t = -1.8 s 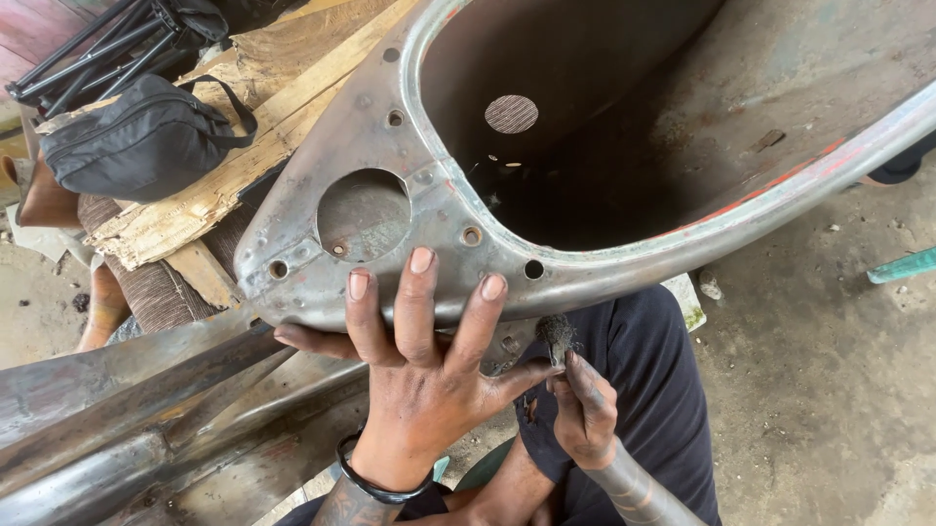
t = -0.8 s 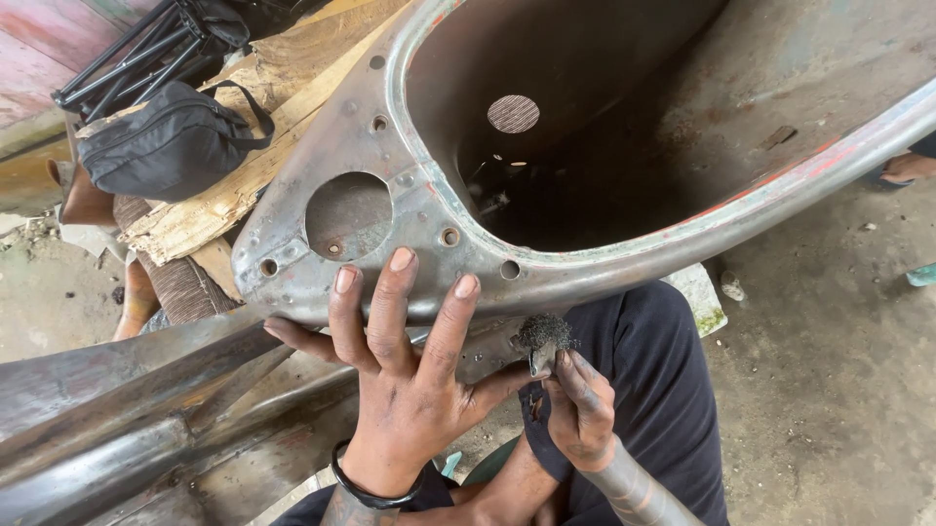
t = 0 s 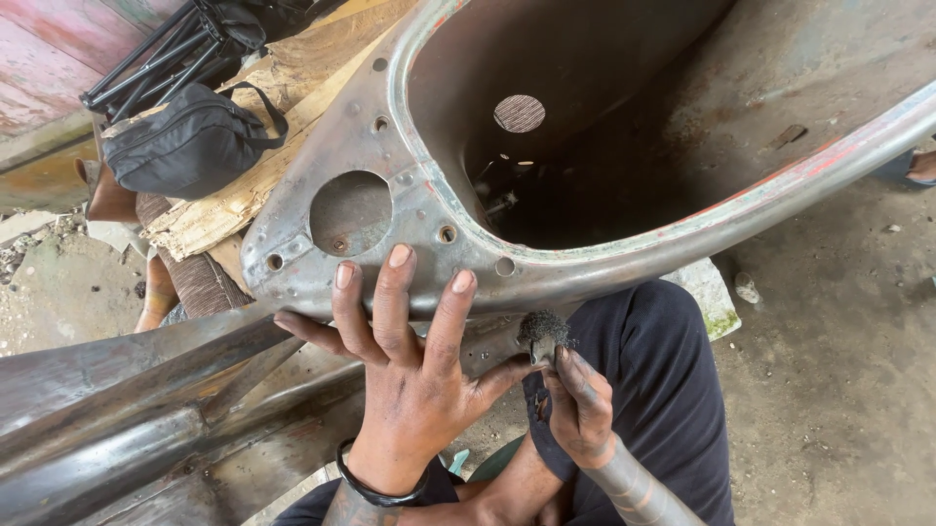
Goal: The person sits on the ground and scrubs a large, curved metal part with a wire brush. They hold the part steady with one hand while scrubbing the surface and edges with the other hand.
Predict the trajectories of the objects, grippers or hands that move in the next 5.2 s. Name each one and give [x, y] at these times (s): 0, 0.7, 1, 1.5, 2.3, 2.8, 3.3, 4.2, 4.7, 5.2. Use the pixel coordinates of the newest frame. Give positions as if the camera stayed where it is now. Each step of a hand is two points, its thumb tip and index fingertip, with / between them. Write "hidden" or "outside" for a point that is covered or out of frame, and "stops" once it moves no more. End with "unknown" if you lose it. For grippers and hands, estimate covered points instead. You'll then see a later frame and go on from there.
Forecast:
left hand: [549, 367]/[473, 273] [541, 368]/[464, 279] [540, 364]/[461, 277] [531, 372]/[453, 281] [539, 364]/[452, 275] [544, 363]/[452, 272] stops

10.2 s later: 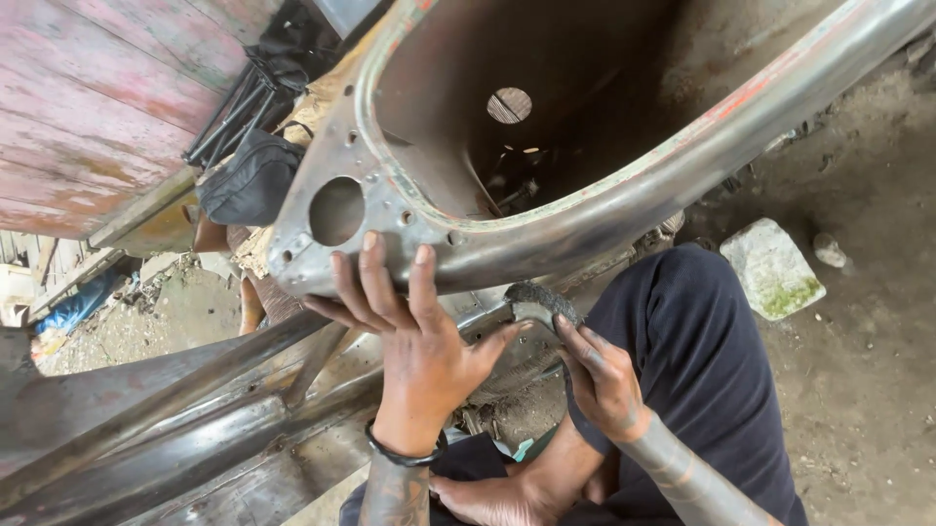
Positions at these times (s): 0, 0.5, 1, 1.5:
wire brush with red handle: [544, 311] [544, 298] [684, 314] [821, 329]
left hand: [531, 323]/[418, 245] [529, 327]/[418, 244] [524, 305]/[410, 261] [144, 367]/[101, 361]
right hand: [562, 348]/[558, 318] [558, 353]/[559, 314] [670, 376]/[691, 333] [795, 382]/[814, 329]

